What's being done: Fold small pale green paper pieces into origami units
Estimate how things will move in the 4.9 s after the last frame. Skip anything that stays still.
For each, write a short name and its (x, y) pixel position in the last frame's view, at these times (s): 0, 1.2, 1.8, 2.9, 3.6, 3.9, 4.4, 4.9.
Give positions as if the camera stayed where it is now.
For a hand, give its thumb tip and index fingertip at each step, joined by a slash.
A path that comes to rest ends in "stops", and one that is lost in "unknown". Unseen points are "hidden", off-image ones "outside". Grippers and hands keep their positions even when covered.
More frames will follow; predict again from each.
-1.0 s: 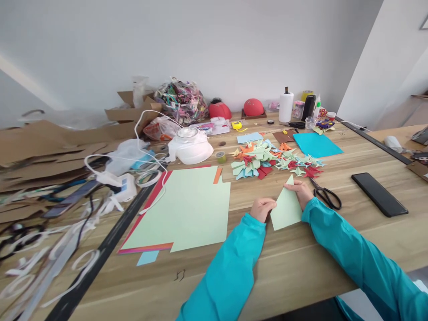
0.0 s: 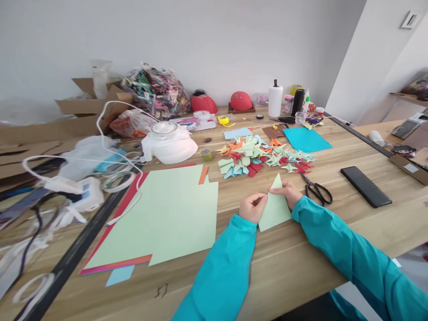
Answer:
pale green folded paper piece: (275, 208) (264, 194) (267, 186) (262, 184) (264, 186) (266, 186) (268, 187) (271, 194)
left hand: (267, 197)/(268, 200) (253, 187)/(254, 186) (264, 197)/(264, 191) (257, 186)/(251, 187) (261, 191)/(257, 184) (262, 192)/(258, 186) (260, 189)/(258, 187) (265, 193)/(264, 191)
right hand: (269, 192)/(267, 189) (272, 185)/(273, 183) (276, 179)/(275, 176) (269, 189)/(274, 178) (268, 189)/(269, 188) (267, 192)/(266, 187) (268, 188)/(268, 190) (272, 183)/(271, 185)

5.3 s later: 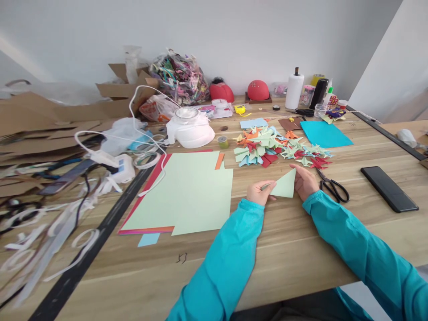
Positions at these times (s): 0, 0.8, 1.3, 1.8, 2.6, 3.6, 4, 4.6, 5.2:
pale green folded paper piece: (286, 185) (282, 177) (281, 180) (282, 180) (282, 178) (282, 177) (282, 177) (280, 176) (276, 173)
left hand: (278, 183)/(277, 182) (280, 184)/(278, 187) (274, 179)/(269, 189) (270, 175)/(272, 186) (280, 184)/(277, 190) (282, 188)/(280, 193) (282, 187)/(279, 195) (279, 184)/(276, 191) (276, 181)/(274, 190)
right hand: (296, 166)/(290, 165) (285, 180)/(284, 175) (284, 181)/(283, 176) (284, 182)/(283, 176) (278, 194)/(278, 186) (279, 189)/(281, 190) (279, 189)/(281, 191) (280, 185)/(285, 188) (281, 182)/(290, 185)

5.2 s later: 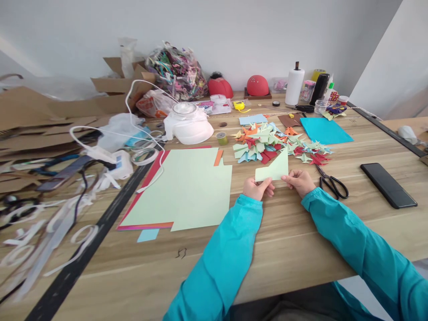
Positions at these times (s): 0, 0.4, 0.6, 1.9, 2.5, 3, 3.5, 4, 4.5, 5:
pale green folded paper piece: (276, 169) (273, 170) (274, 171) (273, 173) (275, 174) (277, 176) (275, 174) (272, 177) (282, 183) (277, 172)
left hand: (275, 177)/(273, 186) (270, 175)/(270, 182) (268, 176)/(261, 167) (269, 176)/(270, 172) (270, 178)/(272, 173) (273, 182)/(278, 180) (275, 184)/(279, 184) (256, 175)/(261, 173) (274, 183)/(278, 182) (267, 181)/(272, 177)
right hand: (281, 179)/(289, 182) (285, 172)/(287, 183) (284, 173)/(287, 183) (282, 178)/(282, 178) (282, 181)/(280, 181) (279, 182)/(276, 181) (281, 184)/(275, 187) (282, 189)/(277, 193) (287, 175)/(286, 175) (286, 177)/(288, 169)

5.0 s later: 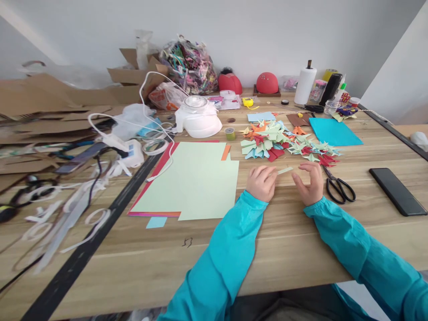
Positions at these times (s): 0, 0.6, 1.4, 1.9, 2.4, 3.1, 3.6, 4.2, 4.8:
pale green folded paper piece: (285, 170) (284, 171) (281, 172) (283, 173) (287, 165) (275, 163) (283, 168) stops
left hand: (274, 179)/(279, 175) (282, 181)/(288, 175) (275, 178)/(282, 175) (277, 181)/(279, 181) (261, 171)/(264, 171) (269, 167)/(266, 172) (270, 168)/(269, 172) (272, 169)/(270, 171) (273, 170)/(272, 168)
right hand: (294, 175)/(297, 168) (287, 183)/(282, 185) (288, 180)/(285, 174) (289, 178)/(284, 179) (298, 171)/(294, 171) (289, 178)/(290, 180) (286, 177)/(287, 184) (287, 177)/(291, 186) (290, 174)/(293, 185)

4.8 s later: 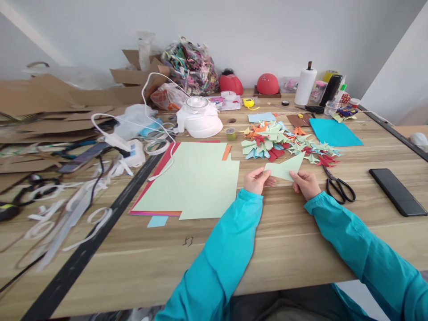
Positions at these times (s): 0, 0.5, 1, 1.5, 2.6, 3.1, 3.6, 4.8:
pale green folded paper piece: (285, 169) (283, 171) (283, 169) (283, 175) (284, 180) (288, 183) (287, 191) (278, 193)
left hand: (274, 170)/(272, 168) (274, 174)/(270, 173) (275, 172)/(269, 172) (277, 178)/(272, 162) (273, 173)/(276, 173) (280, 179)/(280, 178) (283, 184)/(282, 193) (280, 176)/(276, 182)
right hand: (291, 174)/(293, 185) (290, 175)/(291, 183) (293, 171)/(289, 182) (288, 175)/(291, 180) (296, 169)/(292, 174) (287, 179)/(287, 178) (285, 183)/(286, 185) (284, 185)/(284, 188)

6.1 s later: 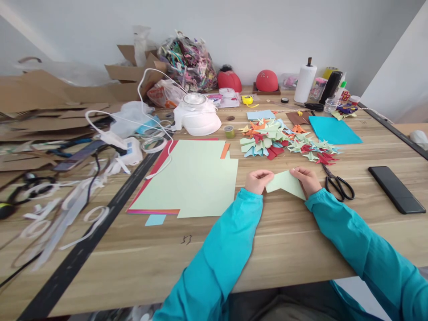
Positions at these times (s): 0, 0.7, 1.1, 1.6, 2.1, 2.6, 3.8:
pale green folded paper piece: (286, 182) (285, 191) (294, 174) (285, 169) (276, 169) (270, 170) (264, 166)
black scissors: (337, 185) (337, 185) (337, 185) (337, 185) (337, 185) (337, 185) (316, 179)
left hand: (274, 175)/(274, 175) (279, 185)/(279, 191) (267, 175)/(268, 180) (287, 181)/(285, 179) (277, 172)/(271, 171) (275, 170)/(275, 172) (264, 165)/(268, 162)
right hand: (290, 170)/(291, 175) (285, 180)/(288, 180) (299, 163)/(301, 167) (295, 167)/(298, 169) (288, 173)/(290, 173) (291, 169)/(291, 172) (319, 183)/(317, 175)

